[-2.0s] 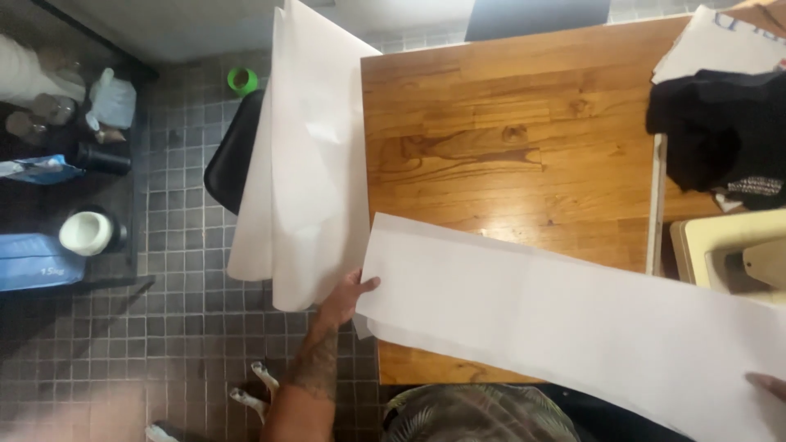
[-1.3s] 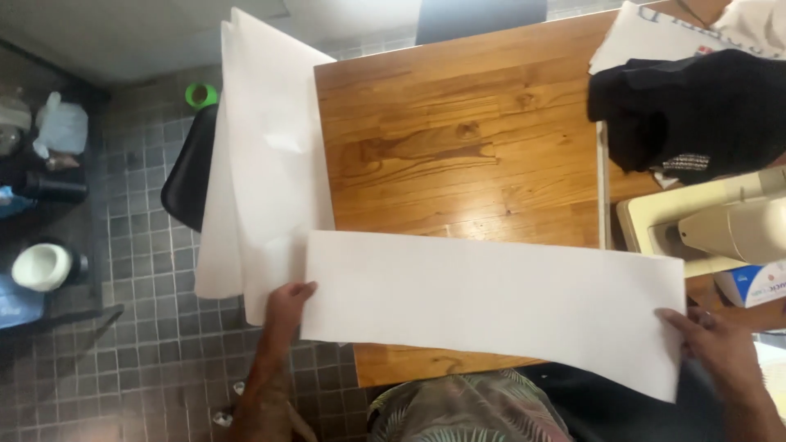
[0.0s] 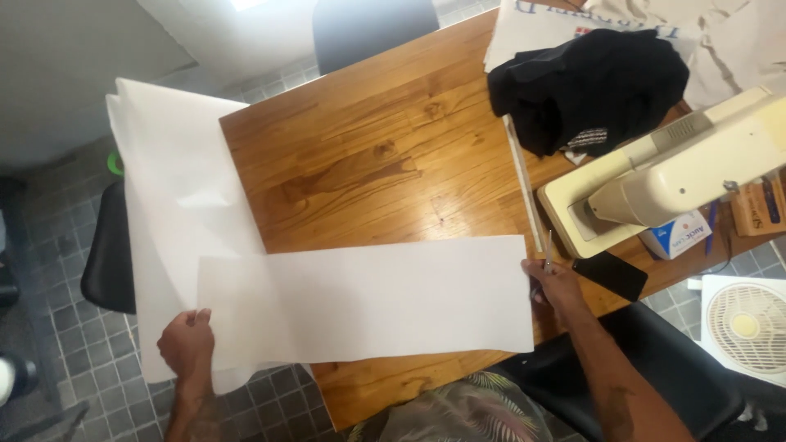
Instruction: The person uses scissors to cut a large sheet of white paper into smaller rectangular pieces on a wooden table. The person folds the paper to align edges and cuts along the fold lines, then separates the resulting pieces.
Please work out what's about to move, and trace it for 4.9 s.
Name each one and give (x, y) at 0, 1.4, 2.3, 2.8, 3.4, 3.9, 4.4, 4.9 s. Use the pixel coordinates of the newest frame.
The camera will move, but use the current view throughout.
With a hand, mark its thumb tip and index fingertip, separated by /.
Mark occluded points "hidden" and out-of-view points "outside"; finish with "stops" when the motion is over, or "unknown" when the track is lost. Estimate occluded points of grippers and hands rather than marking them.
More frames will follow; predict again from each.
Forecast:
metal scissors with dark handles: (544, 268) (568, 396) (518, 408) (517, 409) (521, 406) (523, 413) (524, 420) (531, 412)
long white paper strip: (368, 304) (373, 286) (366, 302) (368, 302) (372, 315) (371, 317) (375, 325) (387, 331)
left hand: (205, 310)/(201, 317) (348, 155)/(351, 162) (314, 159)/(328, 160) (319, 163)/(334, 161) (337, 177)/(347, 176) (338, 184)/(349, 178) (351, 195)/(359, 195) (369, 208)/(372, 209)
right hand: (523, 264)/(525, 271) outside/(552, 425) outside/(504, 427) outside/(509, 430) outside/(507, 425) outside/(511, 416) outside/(525, 422) outside/(525, 428)

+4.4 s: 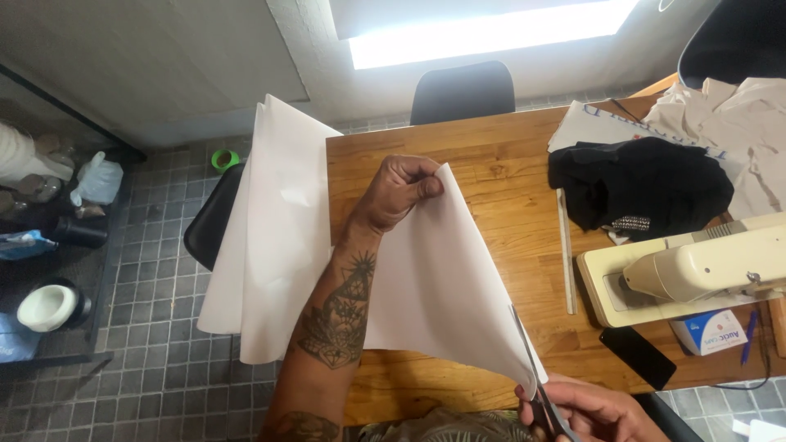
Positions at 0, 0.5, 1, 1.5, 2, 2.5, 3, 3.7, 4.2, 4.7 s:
long white paper strip: (432, 287) (438, 297) (437, 301) (435, 306) (443, 307) (448, 322) (455, 324) (441, 340) stops
left hand: (443, 185)/(445, 190) (451, 199)/(451, 204) (449, 202)/(450, 206) (455, 210)/(456, 213) (458, 209)/(456, 212) (468, 225)/(472, 222) (475, 230)/(477, 226) (461, 286)/(487, 254) (471, 291)/(487, 270) (471, 291)/(483, 272)
right hand: (608, 428)/(536, 390) (624, 410)/(534, 404) (566, 437)/(526, 394) outside/(526, 387) (594, 436)/(550, 387) (567, 430)/(540, 377) (566, 421)/(527, 379) outside/(533, 391) (628, 418)/(535, 395) (594, 415)/(532, 386)

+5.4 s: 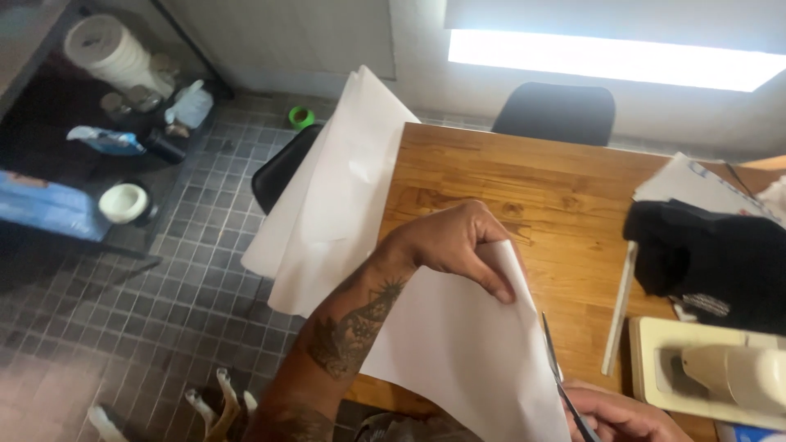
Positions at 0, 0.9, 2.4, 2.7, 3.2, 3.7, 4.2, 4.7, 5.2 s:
metal scissors with dark handles: (560, 386) (556, 352) (547, 344) (551, 342) (549, 340) (545, 335) (544, 329) (541, 321) (540, 319)
long white paper strip: (467, 350) (455, 343) (455, 354) (456, 355) (454, 353) (450, 357) (450, 350) stops
left hand: (506, 304)/(522, 284) (493, 296)/(497, 279) (501, 313)/(500, 296) (500, 304)/(511, 293) (498, 308)/(512, 292) (497, 317)/(518, 300) (502, 314)/(520, 298) (506, 310)/(522, 295) (510, 311)/(527, 300)
right hand: (580, 441)/(555, 399) (582, 399)/(553, 382) (588, 400)/(542, 360) (568, 411)/(540, 356) (582, 399)/(536, 350) (581, 382)/(539, 350) (602, 375)/(539, 340) (556, 378)/(529, 328) (553, 365)/(525, 329)

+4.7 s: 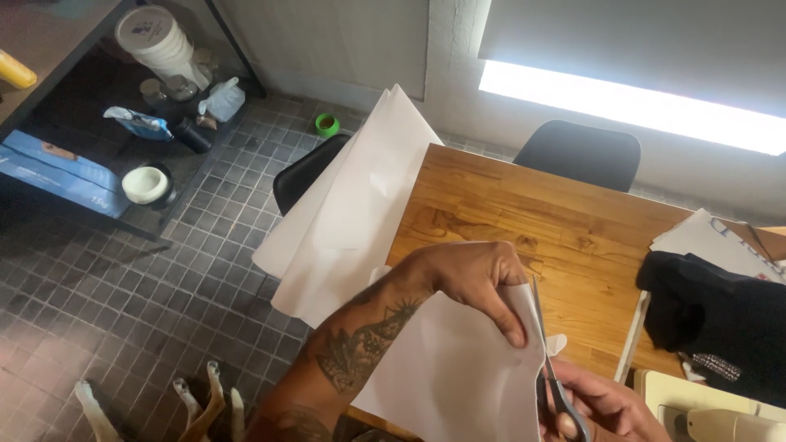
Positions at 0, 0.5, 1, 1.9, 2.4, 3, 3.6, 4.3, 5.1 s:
metal scissors with dark handles: (548, 361) (547, 359) (661, 377) (731, 342) (690, 364) outside (668, 364) (585, 318) (648, 404)
long white paper strip: (454, 371) (454, 372) (472, 359) (566, 320) (557, 306) (557, 342) (538, 322) (484, 365) (490, 339)
left hand: (517, 346)/(534, 333) (520, 347)/(539, 338) (538, 317)/(536, 311) (404, 285)/(380, 267) (494, 309)/(486, 303) (506, 327)/(500, 315) (515, 297)/(523, 287) (439, 293)/(435, 273) (412, 292)/(412, 275)
right hand: (558, 422)/(534, 366) (556, 409)/(531, 367) (632, 414)/(615, 372) (754, 362)/(745, 371) (679, 369)/(689, 383) outside (619, 348)/(656, 329) (572, 323)/(574, 306) (588, 389)/(604, 349)

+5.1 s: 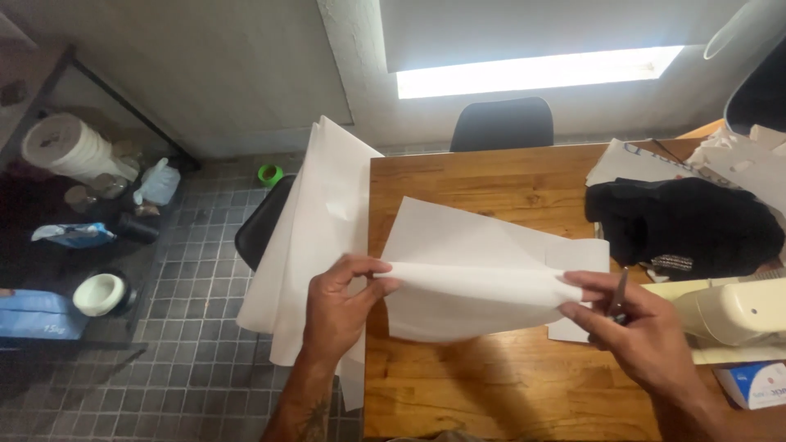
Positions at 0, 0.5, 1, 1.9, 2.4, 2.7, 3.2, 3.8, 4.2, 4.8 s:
metal scissors with dark handles: (618, 301) (525, 289) hidden hidden hidden hidden (589, 301) (547, 321) (557, 345) (601, 391)
long white paper strip: (476, 298) (513, 324) (552, 322) (540, 330) (532, 339) (516, 325) (499, 353) (517, 378) (474, 354) (484, 349)
left hand: (396, 283)/(391, 268) (473, 299)/(464, 250) (392, 306)/(385, 291) (401, 309)/(385, 294) (380, 293)/(375, 288) (366, 286)/(360, 287) (404, 305)/(391, 257) (494, 299)/(491, 297) (446, 280)/(445, 275) (435, 268)/(435, 267)
right hand: (569, 308)/(570, 271) (518, 297)/(517, 284) (690, 273)/(687, 282) (652, 301)/(657, 285) (665, 284)/(672, 284) (664, 300)/(665, 291) (533, 314)/(534, 311) (509, 331)/(524, 339) (528, 358)/(558, 376) (574, 389)/(588, 401)

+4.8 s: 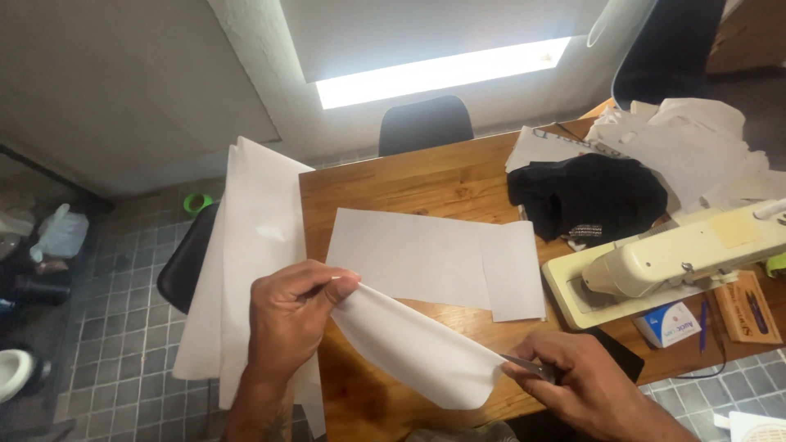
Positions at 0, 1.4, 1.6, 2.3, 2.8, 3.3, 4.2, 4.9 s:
metal scissors with dark handles: (531, 366) (419, 374) (421, 427) (441, 387) (432, 387) (433, 383) (468, 379) (472, 390)
long white paper strip: (418, 350) (430, 290) (429, 295) (425, 294) (422, 295) (422, 306) (395, 373) (365, 344)
left hand: (354, 279)/(356, 278) (392, 350)/(387, 348) (393, 354)/(387, 355) (394, 343)/(397, 335) (397, 346)/(398, 337) (398, 364)/(403, 348) (424, 366)/(421, 370) (435, 381)/(436, 381)
right hand: (507, 369)/(521, 377) (423, 389)/(424, 400) outside (457, 414)/(441, 390) (450, 414)/(436, 392) (446, 405)/(430, 390) (500, 387)/(460, 387) (495, 392)/(462, 388)

